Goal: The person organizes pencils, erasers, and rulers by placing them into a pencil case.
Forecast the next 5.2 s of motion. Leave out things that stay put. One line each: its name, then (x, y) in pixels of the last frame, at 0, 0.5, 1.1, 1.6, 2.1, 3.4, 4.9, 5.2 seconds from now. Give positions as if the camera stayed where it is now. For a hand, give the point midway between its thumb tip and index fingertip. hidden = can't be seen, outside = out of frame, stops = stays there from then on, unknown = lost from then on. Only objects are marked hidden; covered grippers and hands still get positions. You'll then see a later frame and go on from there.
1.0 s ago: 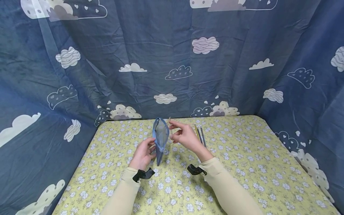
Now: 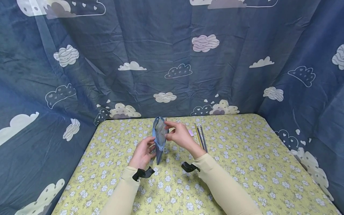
right hand: (169, 128) (169, 128) (170, 127) (176, 123) (182, 120) (197, 128) (197, 142) (197, 142)

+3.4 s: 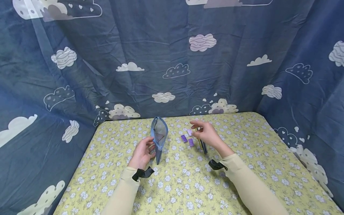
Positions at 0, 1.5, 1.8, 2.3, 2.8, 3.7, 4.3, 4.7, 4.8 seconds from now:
right hand: (196, 128) (196, 141) stops

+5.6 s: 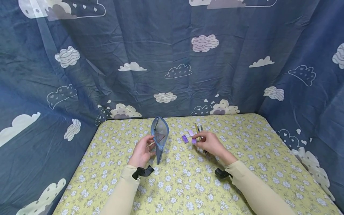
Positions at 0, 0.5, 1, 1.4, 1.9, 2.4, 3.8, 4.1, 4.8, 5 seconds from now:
purple eraser: (194, 142) (193, 140) (190, 136) (187, 134) (183, 131) (178, 128) (169, 129) (167, 130) hidden hidden
right hand: (199, 141) (198, 139) (195, 135) (192, 133) (189, 130) (184, 127) (174, 128) stops

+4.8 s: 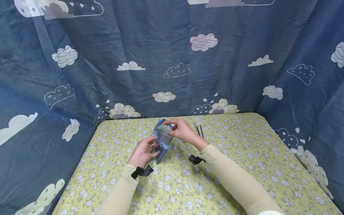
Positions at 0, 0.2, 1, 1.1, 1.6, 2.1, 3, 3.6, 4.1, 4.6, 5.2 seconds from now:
right hand: (171, 128) (171, 127) (178, 126) (179, 126) (184, 125) (189, 128) (188, 136) stops

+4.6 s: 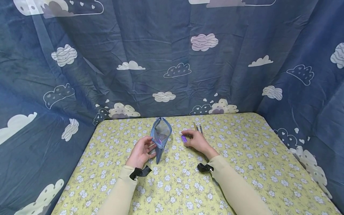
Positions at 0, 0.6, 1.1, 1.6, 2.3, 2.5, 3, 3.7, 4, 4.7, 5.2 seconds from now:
purple eraser: (184, 139) (184, 139) (184, 139) (184, 140) (185, 138) (185, 138) (186, 135) (187, 133) (186, 132) (185, 131) (183, 130)
right hand: (188, 138) (188, 138) (188, 138) (187, 138) (189, 137) (189, 136) (190, 134) (191, 132) (190, 131) (189, 130) (186, 129)

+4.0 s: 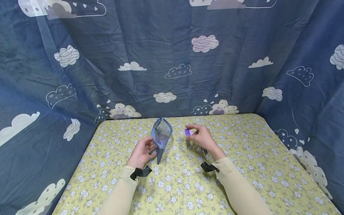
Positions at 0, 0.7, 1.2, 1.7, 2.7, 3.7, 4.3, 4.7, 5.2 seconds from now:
purple eraser: (187, 133) (186, 132) (183, 130) (180, 128) (172, 129) (165, 131) (163, 131) (160, 141) (160, 142)
right hand: (191, 132) (189, 130) (187, 129) (184, 128) (175, 129) (168, 130) (167, 131) (167, 130) (172, 126)

